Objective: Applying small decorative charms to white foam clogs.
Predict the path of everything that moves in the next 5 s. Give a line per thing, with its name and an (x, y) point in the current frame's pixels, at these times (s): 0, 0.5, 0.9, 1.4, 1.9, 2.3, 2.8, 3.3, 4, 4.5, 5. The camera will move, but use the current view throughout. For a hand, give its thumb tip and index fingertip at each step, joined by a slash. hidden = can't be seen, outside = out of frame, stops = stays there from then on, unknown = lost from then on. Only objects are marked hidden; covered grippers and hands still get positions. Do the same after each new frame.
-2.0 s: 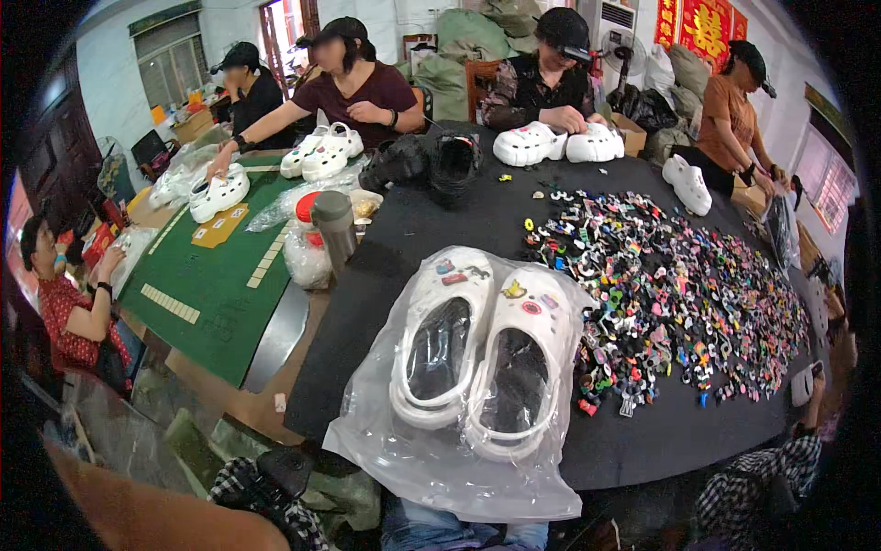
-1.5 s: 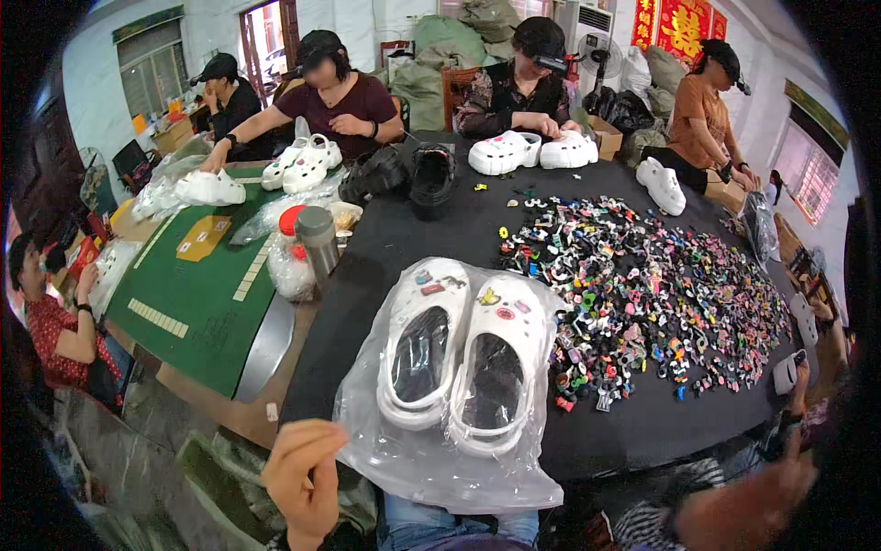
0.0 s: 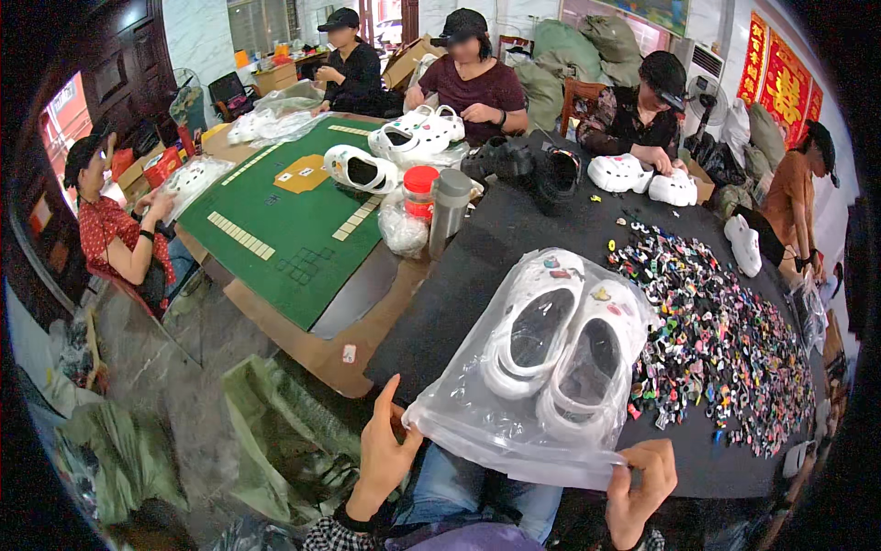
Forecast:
clear plastic bag: (540, 375) (538, 362) (558, 368) (547, 368) (550, 364) (524, 375) (557, 340) (665, 286) (714, 160) (315, 111) (307, 163)
white foam clog (left foot): (534, 322) (534, 322) (534, 322) (534, 322) (541, 315) (537, 321) (504, 353) (482, 355) (496, 322) stops
white foam clog (right foot): (596, 358) (596, 358) (596, 358) (596, 358) (602, 353) (593, 376) (557, 427) (540, 436) (558, 375) (542, 395) (560, 373)
purple and blue charm: (625, 309) (625, 309) (625, 309) (625, 309) (627, 308) (625, 336) (600, 414) (584, 422) (595, 337) stops
round red charm: (634, 313) (634, 313) (634, 313) (634, 313) (626, 310) (617, 334) (577, 415) (551, 420) (580, 338) stops
yellow cartoon charm: (602, 293) (602, 293) (602, 293) (602, 293) (605, 294) (602, 317) (574, 378) (554, 380) (569, 315) stops
black horse charm: (590, 276) (590, 276) (590, 276) (590, 276) (587, 274) (583, 291) (552, 320) (527, 321) (539, 287) stops
red rectangular charm: (559, 274) (559, 274) (559, 274) (559, 274) (561, 273) (554, 291) (513, 317) (488, 316) (517, 283) stops
round blue and grey charm: (552, 262) (552, 262) (552, 262) (552, 262) (553, 260) (549, 275) (520, 293) (499, 298) (513, 270) stops
left hand: (422, 423)/(396, 378) (520, 487)/(534, 452) (521, 495)/(557, 476) (537, 470)/(559, 442) (570, 425)/(557, 384) (554, 431)/(520, 419) (446, 443)/(435, 453) (409, 443)/(398, 452) (509, 402)/(502, 401) (519, 414)/(515, 410) (511, 417)/(506, 412)
right hand: (604, 469)/(618, 462) (612, 431)/(621, 427) (620, 440)/(628, 434) (585, 487)/(595, 462) (629, 275)/(622, 272) (581, 279)/(580, 296) (632, 232)/(626, 242) (775, 236)/(769, 226) (824, 198)/(794, 145) (363, 138)/(350, 111) (575, 278)/(564, 262)

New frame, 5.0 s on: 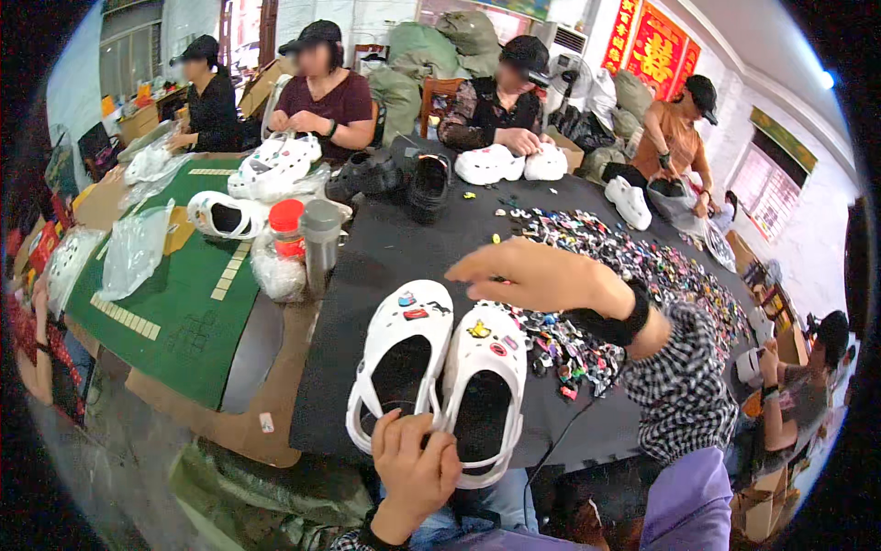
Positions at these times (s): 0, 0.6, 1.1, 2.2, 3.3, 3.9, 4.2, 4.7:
white foam clog (right foot): (486, 388) (515, 382) (505, 380) (504, 376) (506, 378) (494, 379) (504, 375) (507, 387)
left hand: (454, 446)/(447, 442) (498, 442)/(496, 413) (514, 418)/(489, 383) (476, 380)/(482, 360) (481, 390)/(488, 368) (457, 389)/(464, 368) (487, 389)/(484, 362) (507, 411)/(495, 384)
right hand: (475, 294)/(457, 278) (517, 345)/(504, 332) (516, 357)/(511, 338) (526, 360)/(514, 345) (511, 371)/(509, 357) (504, 366)/(500, 350) (521, 345)/(514, 339) (507, 339)/(497, 324)

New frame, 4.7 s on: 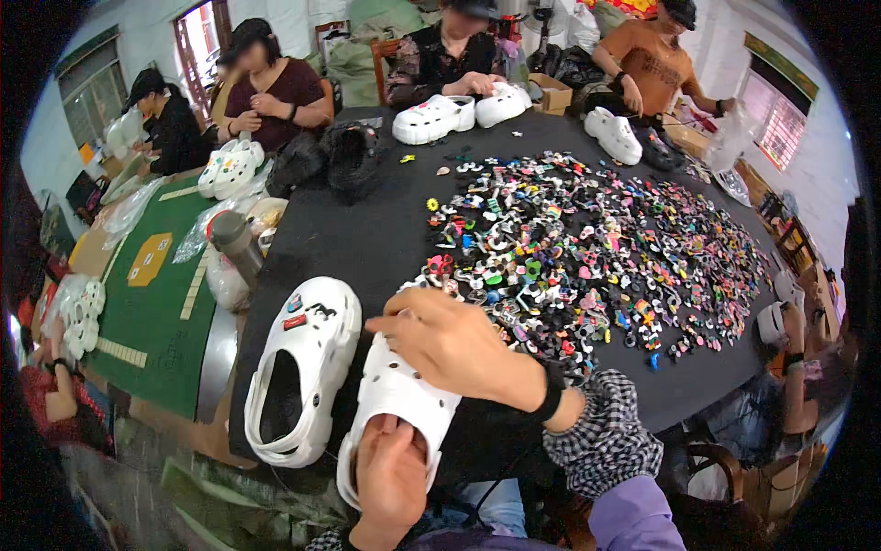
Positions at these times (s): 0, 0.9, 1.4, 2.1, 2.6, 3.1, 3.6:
white foam clog (right foot): (402, 399) (424, 403) (389, 395) (395, 385) (394, 387) (375, 416) (381, 418)
left hand: (403, 428)/(395, 393) (416, 444)/(428, 422) (341, 423)/(362, 392) (354, 411)/(366, 376) (356, 446)/(369, 388) (326, 428)/(302, 386) (380, 407)/(343, 375)
right hand: (399, 341)/(380, 326) (392, 339)/(427, 340) (382, 350)/(406, 346) (477, 259)/(481, 265) (464, 274)/(462, 272) (368, 324)/(356, 315) (351, 320)/(332, 302)

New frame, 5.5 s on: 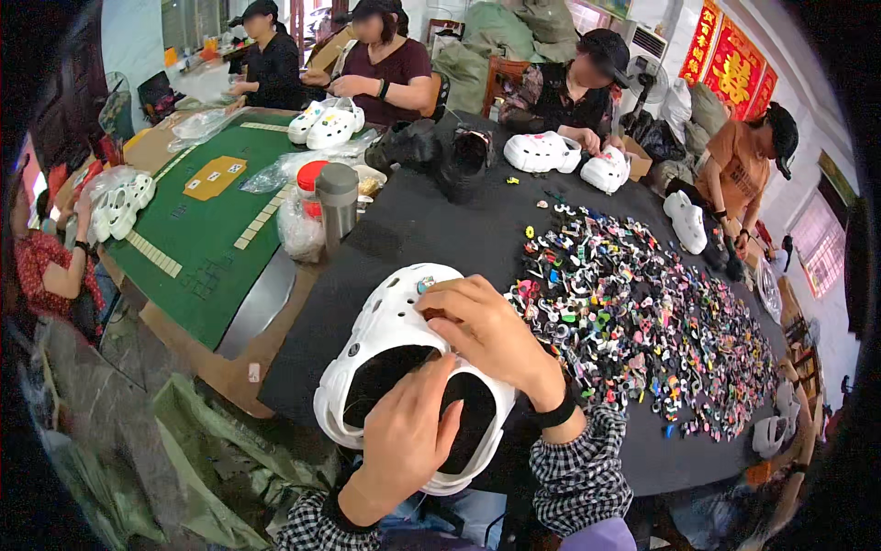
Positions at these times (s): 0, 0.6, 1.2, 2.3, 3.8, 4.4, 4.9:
white foam clog (left foot): (385, 351) (382, 338) (384, 339) (385, 334) (372, 319) (383, 327) (383, 327)
round blue and grey charm: (424, 287) (444, 285) (442, 282) (431, 290) (555, 279) hidden hidden
left hand: (459, 404)/(450, 356) (453, 403)/(453, 364) (453, 399)/(450, 360) (440, 402)/(438, 364) (420, 399)/(407, 358) (431, 422)/(428, 375) (410, 490)/(416, 419)
right hand: (438, 324)/(426, 307) (437, 323)/(457, 312) (460, 304)/(483, 307) (440, 303)/(447, 283) (539, 265)/(549, 269) (599, 394)/(602, 377) (618, 451)/(620, 422)

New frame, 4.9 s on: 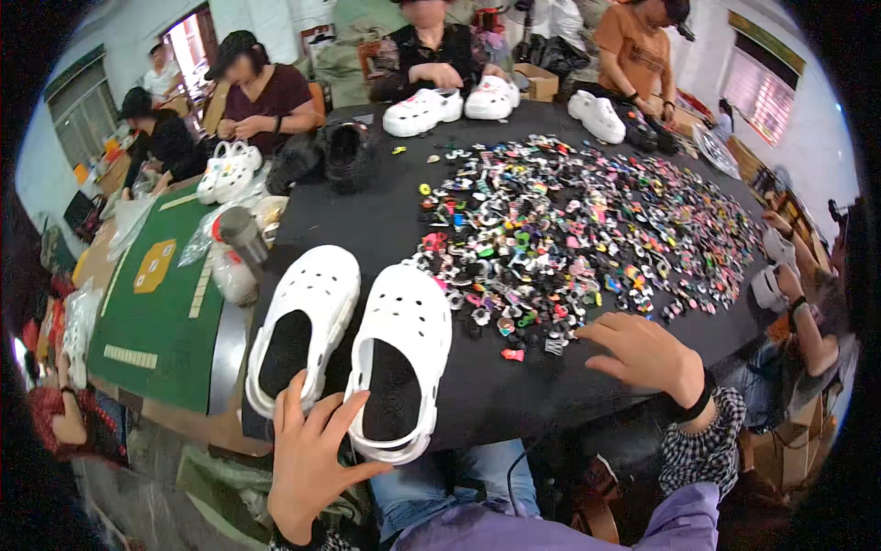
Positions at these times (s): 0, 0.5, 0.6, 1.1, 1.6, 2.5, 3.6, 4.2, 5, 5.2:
white foam clog (right foot): (401, 361) (390, 357) (389, 356) (396, 347) (382, 324) (381, 314) (375, 317) (373, 316) (383, 316) (382, 319)
yellow, blue and red charm: hidden hidden hidden hidden hidden hidden (512, 285) (497, 349) stops
left hand: (390, 469)/(364, 399) (380, 466)/(340, 419) (378, 465)/(336, 420) (404, 449)/(351, 410) (389, 422)/(328, 378) (358, 390)/(329, 354) (342, 390)/(327, 358) (334, 384)/(322, 354) (356, 383)/(343, 353) (356, 386)/(344, 357)
right hand: (593, 365)/(583, 335) (560, 353)/(545, 327) (540, 352)/(519, 330) (559, 291)/(538, 268) (554, 281)/(543, 268) (524, 294)/(509, 277) (513, 292)/(511, 281) (500, 345)/(496, 340) (542, 308)/(534, 294) (522, 337)/(509, 314)

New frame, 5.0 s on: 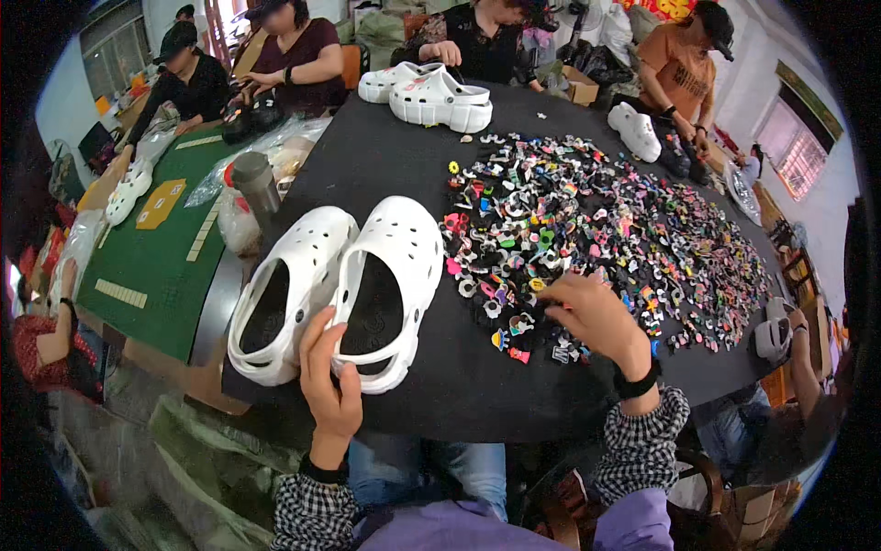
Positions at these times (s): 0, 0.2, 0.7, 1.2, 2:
white foam clog (left foot): (289, 293) (286, 296) (291, 290) (296, 283) (314, 256)
left hand: (348, 360)/(339, 326) (347, 363)/(339, 329) (345, 361)/(337, 328) (339, 366)/(331, 326) (324, 374)/(307, 329)
right hand: (552, 312)/(547, 296) (528, 338)/(518, 312) (528, 315)/(532, 303) (534, 355)/(524, 326) (586, 383)/(595, 344)

